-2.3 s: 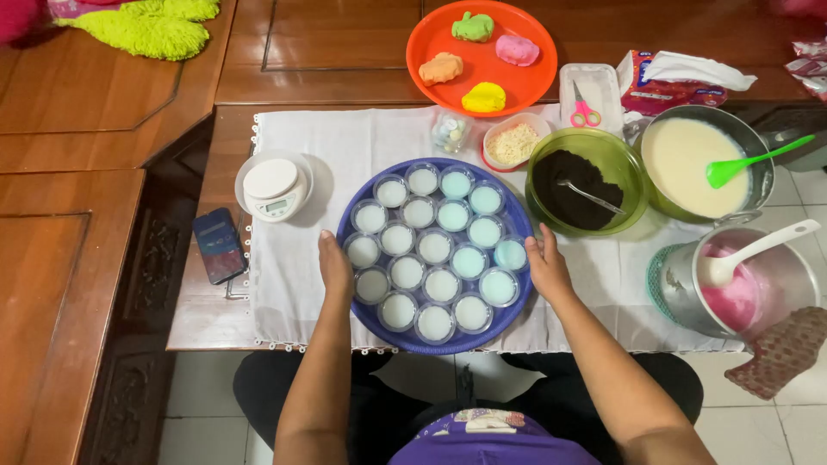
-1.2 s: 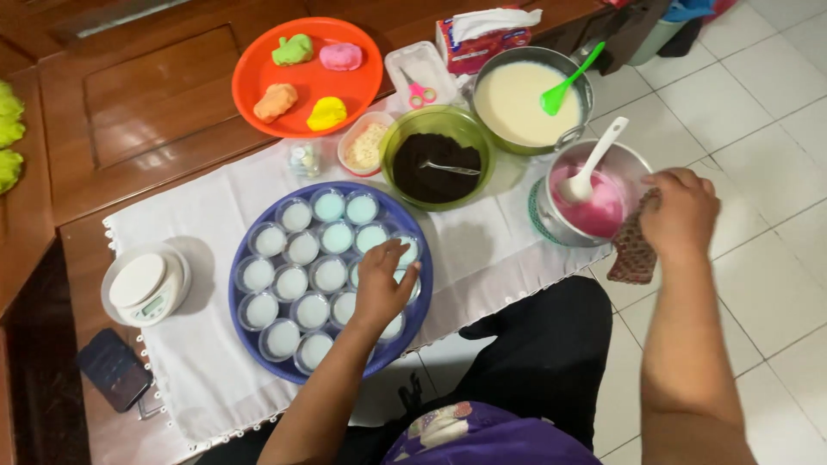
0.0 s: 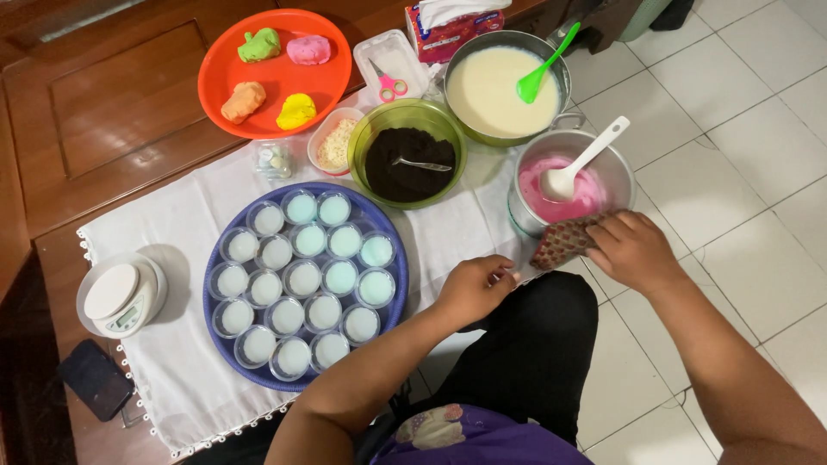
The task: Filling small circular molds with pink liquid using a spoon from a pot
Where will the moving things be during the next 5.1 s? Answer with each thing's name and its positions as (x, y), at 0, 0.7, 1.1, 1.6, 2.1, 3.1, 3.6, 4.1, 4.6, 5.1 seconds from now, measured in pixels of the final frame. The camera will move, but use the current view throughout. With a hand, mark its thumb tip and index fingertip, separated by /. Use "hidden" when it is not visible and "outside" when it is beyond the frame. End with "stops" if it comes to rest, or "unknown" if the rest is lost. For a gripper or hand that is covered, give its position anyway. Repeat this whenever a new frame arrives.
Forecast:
metal pot of pink liquid: (572, 182) (552, 187) (555, 188) (556, 189) (554, 190) (425, 259) (249, 298) (199, 328) (188, 326) (184, 327)
white plastic spoon: (581, 160) (568, 183) (568, 187) (575, 191) (577, 185) (425, 268) (290, 318) (217, 335) (234, 329) (219, 325)
brown patterned potholder: (569, 240) (535, 240) (536, 242) (532, 238) (530, 238) (379, 307) (225, 363) (175, 391) (165, 388) (157, 389)
left hand: (513, 279)/(510, 268) (541, 220)/(518, 239) (533, 231)/(531, 243) (532, 232)/(522, 239) (532, 225)/(515, 235) (389, 293)/(375, 290) (225, 347)/(228, 346) (172, 377)/(179, 375) (159, 378)/(166, 378) (156, 377)/(160, 377)
right hand: (589, 245)/(592, 225) (586, 187)/(591, 174) (615, 177)/(604, 171) (616, 222)/(608, 195) (609, 202)/(607, 198) (465, 266)/(469, 264) (331, 299)/(335, 291) (263, 316)/(272, 310) (279, 310)/(287, 306) (266, 311)/(273, 303)

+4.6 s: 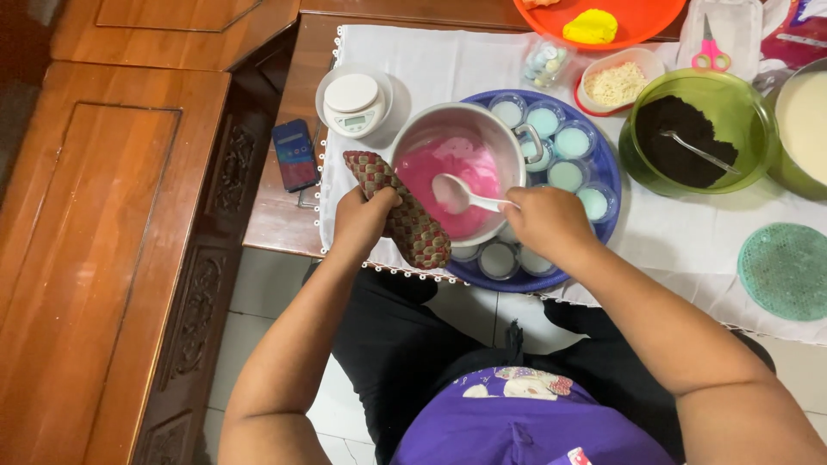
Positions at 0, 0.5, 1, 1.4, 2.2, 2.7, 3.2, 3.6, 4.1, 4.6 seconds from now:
metal pot of pink liquid: (457, 172) (457, 171) (456, 173) (442, 167) (417, 152) (398, 137) (384, 137) (381, 156) stops
white plastic spoon: (472, 199) (459, 188) (477, 193) (469, 198) (479, 181) (498, 174) (505, 141) (499, 122) stops
brown patterned potholder: (399, 209) (397, 206) (398, 205) (387, 204) (369, 196) (355, 187) (341, 194) (336, 211) stops
left hand: (404, 199)/(393, 202) (405, 196)/(393, 198) (406, 195)/(393, 201) (394, 191)/(384, 196) (371, 183)/(359, 189) (364, 172)/(350, 177) (346, 171)/(333, 177) (332, 188)/(324, 196) (327, 188)/(320, 197) (337, 189)/(329, 198)
right hand: (510, 208)/(512, 209) (495, 201)/(499, 199) (511, 212)/(521, 217) (512, 217)/(508, 223) (524, 200)/(515, 205) (545, 194)/(537, 200) (541, 163)/(535, 167) (529, 143)/(526, 148) (525, 140)/(525, 145) (522, 140)/(523, 144)

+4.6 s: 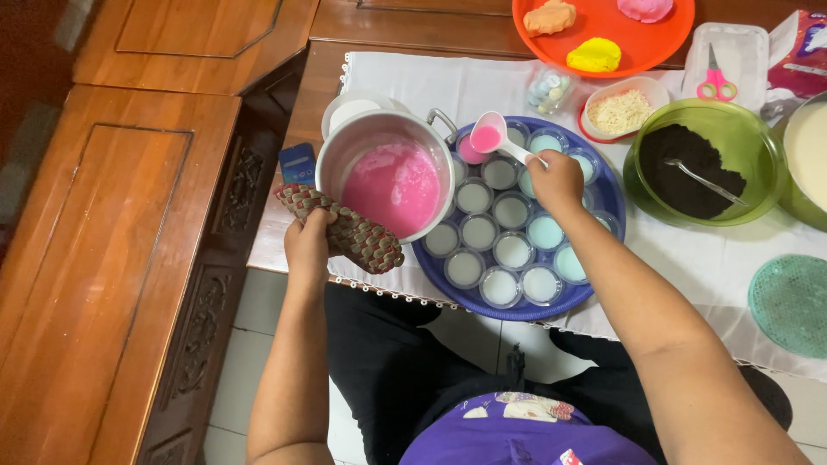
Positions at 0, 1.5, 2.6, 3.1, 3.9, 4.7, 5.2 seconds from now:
metal pot of pink liquid: (385, 174) (409, 170) (426, 167) (432, 172) (427, 165) (403, 152) (397, 154)
white plastic spoon: (504, 143) (550, 132) (442, 208) (474, 189) (467, 194) (512, 173) (532, 147)
brown patterned potholder: (341, 229) (367, 220) (378, 212) (382, 214) (378, 210) (359, 200) (352, 209)
left hand: (346, 207)/(339, 215) (373, 200)/(361, 207) (384, 195)/(371, 201) (384, 198)/(373, 203) (382, 196)/(370, 200) (367, 185)/(354, 190) (358, 188)/(346, 194)
right hand: (530, 159)/(531, 162) (572, 149)/(576, 152) (482, 207)/(480, 205) (504, 190)/(505, 192) (514, 203)/(507, 205) (565, 183)/(559, 184) (565, 166)/(560, 168)

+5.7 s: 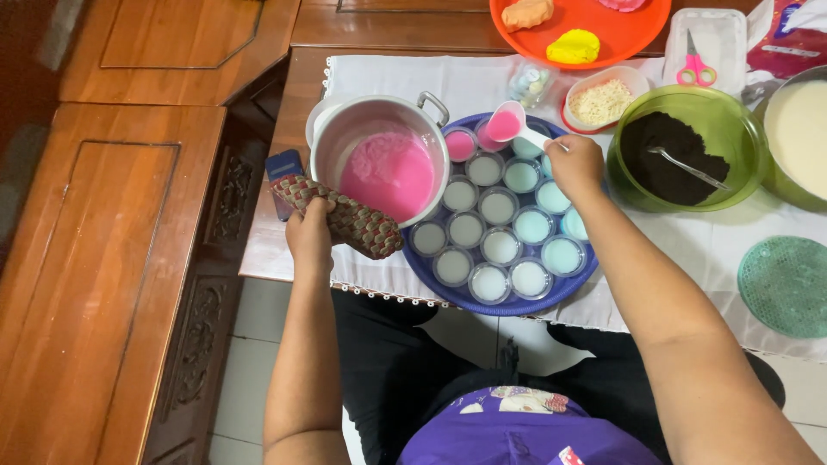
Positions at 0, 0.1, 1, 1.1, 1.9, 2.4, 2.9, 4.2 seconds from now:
metal pot of pink liquid: (380, 160) (380, 160) (390, 163) (393, 164) (416, 164) (419, 165) (437, 163) (451, 159)
white plastic spoon: (522, 130) (522, 130) (525, 130) (532, 129) (561, 136) (547, 141) (493, 172) (495, 186)
brown patterned potholder: (340, 216) (340, 217) (348, 217) (351, 217) (373, 213) (376, 214) (389, 209) (400, 204)
left hand: (344, 194)/(334, 204) (345, 195)/(335, 206) (353, 195)/(342, 204) (356, 195)/(345, 203) (376, 196)/(364, 200) (378, 196)/(367, 201) (391, 192)/(382, 196) (403, 191)/(395, 195)
right hand: (548, 145)/(548, 146) (548, 145)/(548, 146) (555, 150)/(551, 150) (562, 152)/(559, 152) (584, 156)/(586, 157) (567, 162)/(575, 169) (545, 189)/(543, 181) (543, 195)/(534, 195)

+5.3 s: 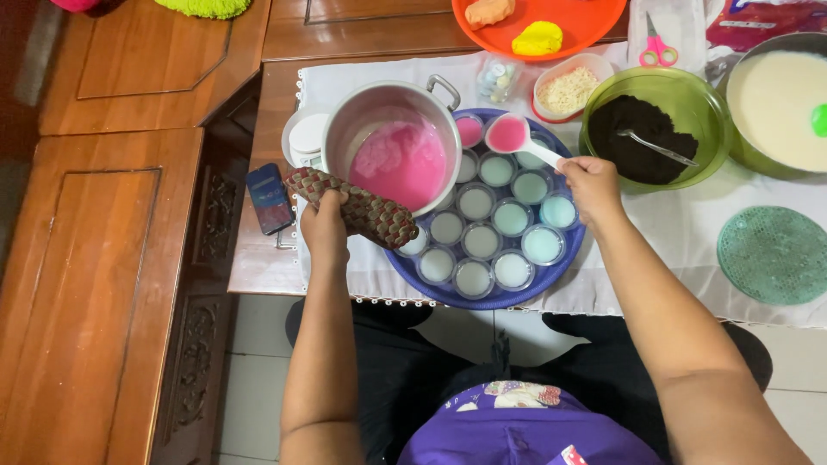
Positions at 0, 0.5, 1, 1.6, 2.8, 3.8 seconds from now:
metal pot of pink liquid: (392, 149) (389, 158) (390, 159) (410, 160) (419, 165) (431, 165)
white plastic spoon: (527, 145) (531, 133) (531, 134) (567, 143) (556, 144) (459, 195)
brown patterned potholder: (353, 208) (351, 216) (353, 217) (368, 215) (377, 219) (385, 218)
left hand: (352, 189)/(344, 194) (351, 196)/(342, 201) (353, 196)/(342, 202) (369, 196)/(358, 200) (381, 198)/(370, 204) (386, 202)/(378, 205)
right hand: (563, 165)/(559, 163) (555, 150)/(556, 153) (555, 151)/(554, 152) (595, 163)/(594, 165) (577, 168)/(585, 177) (495, 194)/(497, 200)

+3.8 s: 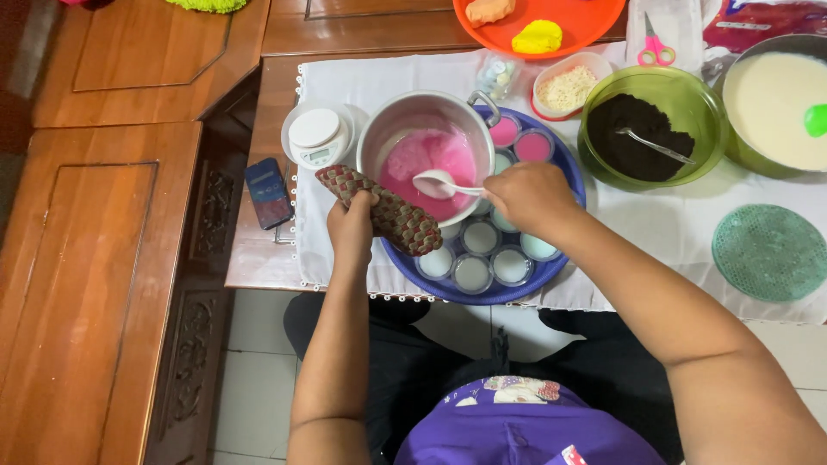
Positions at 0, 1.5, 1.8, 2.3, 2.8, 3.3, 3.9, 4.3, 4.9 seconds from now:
metal pot of pink liquid: (425, 158) (409, 153) (403, 154) (385, 143) (382, 147) (385, 151) (388, 152) (391, 152) (410, 152)
white plastic spoon: (454, 187) (469, 172) (485, 159) (513, 159) (523, 161) (524, 160) (524, 161) (525, 162) (567, 179)
brown patterned potholder: (380, 211) (370, 206) (365, 205) (351, 201) (345, 208) (348, 209) (351, 211) (354, 211) (369, 208)
left hand: (381, 195)/(373, 198) (371, 193)/(361, 198) (370, 190)/(359, 197) (350, 183)/(343, 192) (343, 188)/(337, 195) (347, 190)/(340, 199) (351, 191)/(344, 201) (353, 192)/(346, 201) (371, 190)/(361, 198)
right hand: (489, 187)/(491, 192) (515, 181)/(508, 185) (538, 170)/(531, 172) (556, 173)/(549, 177) (556, 176)/(552, 176) (559, 178)/(557, 177) (559, 178)/(557, 178) (559, 178)/(556, 179) (604, 198)/(606, 197)

